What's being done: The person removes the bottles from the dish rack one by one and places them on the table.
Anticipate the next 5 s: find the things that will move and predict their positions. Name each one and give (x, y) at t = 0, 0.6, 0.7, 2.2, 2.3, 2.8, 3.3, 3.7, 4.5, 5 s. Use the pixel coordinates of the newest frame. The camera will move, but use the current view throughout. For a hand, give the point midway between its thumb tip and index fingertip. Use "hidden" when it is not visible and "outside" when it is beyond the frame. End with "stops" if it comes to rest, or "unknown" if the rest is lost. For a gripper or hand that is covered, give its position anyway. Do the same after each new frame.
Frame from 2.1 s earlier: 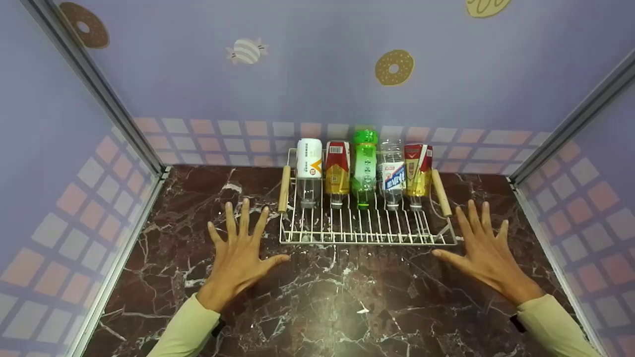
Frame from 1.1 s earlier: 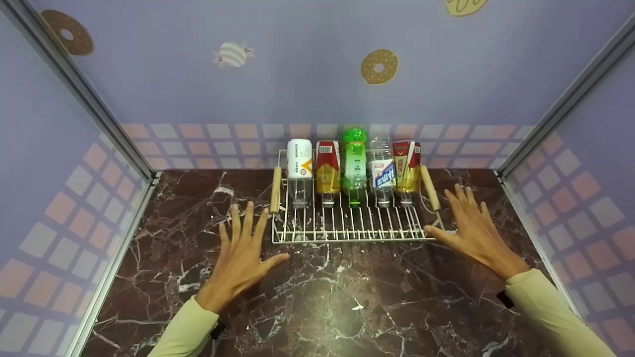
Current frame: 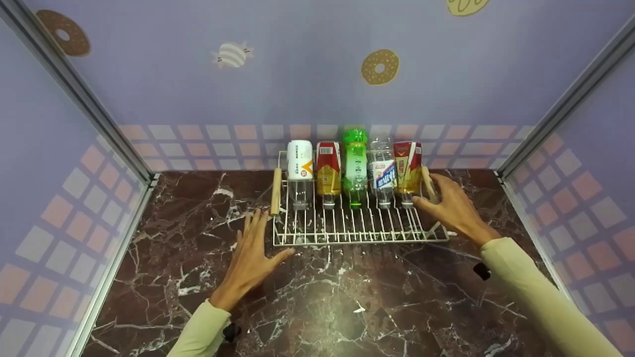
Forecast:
bottle with red and yellow label: (408, 172) (408, 172) (408, 172) (407, 171) (406, 171) (406, 171) (407, 171) (411, 169) (417, 174) (419, 180)
right hand: (418, 183) (410, 177) (410, 176) (398, 167) (398, 167) (397, 166) (402, 164) (408, 157) (416, 159) (419, 166)

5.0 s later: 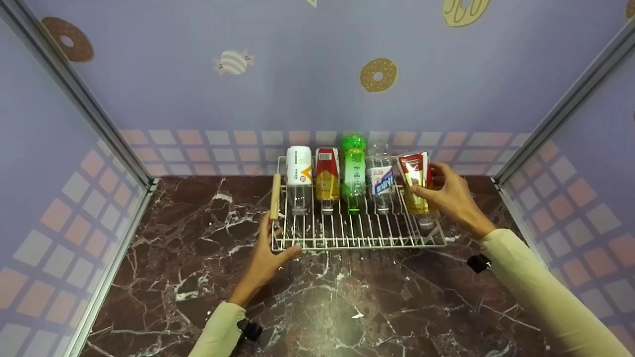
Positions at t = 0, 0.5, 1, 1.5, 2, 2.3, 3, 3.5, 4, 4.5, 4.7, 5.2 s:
bottle with red and yellow label: (417, 186) (413, 192) (404, 198) (395, 205) (384, 210) (380, 213) (371, 220) (363, 225) (358, 234) (356, 244) (355, 246) (351, 252)
left hand: (281, 224) (281, 224) (281, 225) (280, 225) (277, 227) (275, 229) (280, 231) (288, 228) (305, 232) (323, 237) (325, 239) (335, 247)
right hand: (417, 173) (413, 181) (403, 185) (392, 194) (383, 200) (380, 204) (369, 216) (362, 223) (357, 231) (352, 239) (351, 243) (346, 251)

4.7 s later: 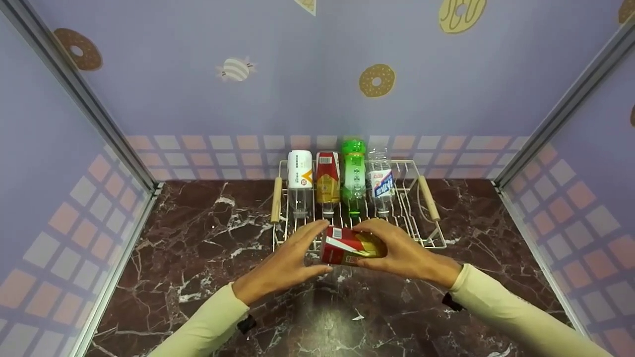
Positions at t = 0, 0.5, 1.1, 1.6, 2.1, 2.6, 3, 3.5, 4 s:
bottle with red and yellow label: (355, 247) (351, 253) (350, 257) (347, 261) (345, 260) (335, 256) (326, 251) (311, 239) (283, 225)
left hand: (326, 240) (335, 248) (340, 258) (343, 263) (337, 263) (327, 257) (316, 253) (300, 242) (278, 229)
right hand: (351, 244) (346, 251) (345, 258) (344, 261) (342, 261) (348, 252) (351, 245) (362, 235) (368, 231)

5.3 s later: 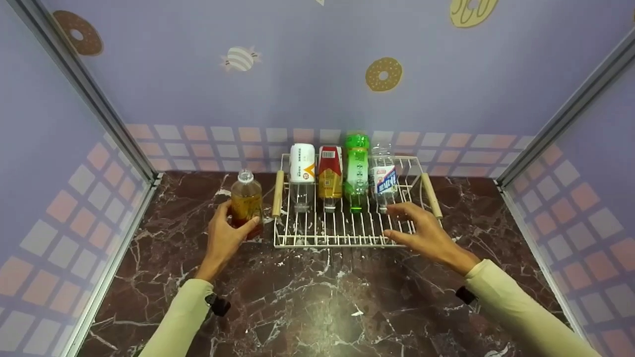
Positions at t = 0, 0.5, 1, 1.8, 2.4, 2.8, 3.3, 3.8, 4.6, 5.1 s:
bottle with red and yellow label: (246, 204) (244, 200) (246, 196) stops
left hand: (244, 205) (245, 200) (248, 198) (249, 192) (249, 193) (248, 194) (240, 197) (233, 203) (256, 216) (273, 223)
right hand: (383, 217) (382, 218) (382, 219) (386, 219) (391, 219) (393, 219) (393, 218) (395, 217) (395, 215) (394, 212)

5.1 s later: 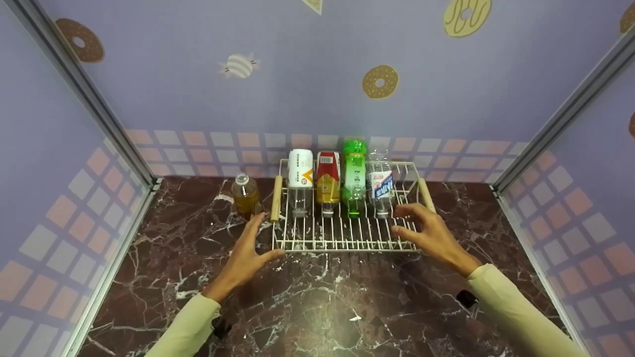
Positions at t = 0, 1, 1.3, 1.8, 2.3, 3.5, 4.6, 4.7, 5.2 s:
clear bottle with blue and white label: (380, 182) (380, 182) (380, 182) (381, 182) (380, 182) (385, 183) (385, 189) (382, 191) (373, 201)
left hand: (271, 227) (280, 225) stops
right hand: (392, 216) (388, 192) (385, 187) (381, 180) (380, 178) (382, 185) (386, 194) (385, 196) (379, 208)

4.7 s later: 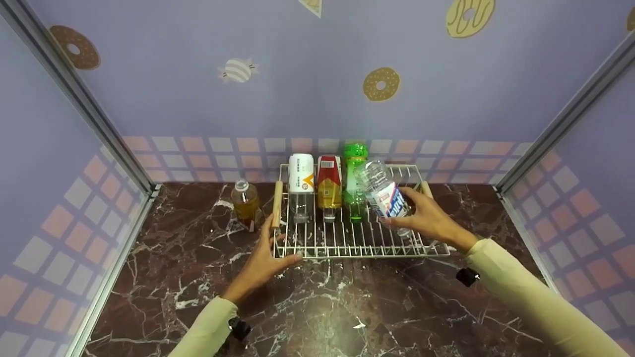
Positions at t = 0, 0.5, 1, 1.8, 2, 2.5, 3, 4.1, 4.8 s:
clear bottle with blue and white label: (385, 195) (377, 205) (373, 216) (364, 231) (362, 235) (359, 244) (355, 250) (346, 276) (345, 285)
left hand: (283, 229) (284, 229) (284, 229) (280, 234) (279, 234) (280, 237) (286, 237) (328, 269) (335, 285)
right hand: (387, 200) (382, 212) (382, 223) (378, 234) (377, 236) (373, 242) (368, 247) (358, 268) (352, 281)

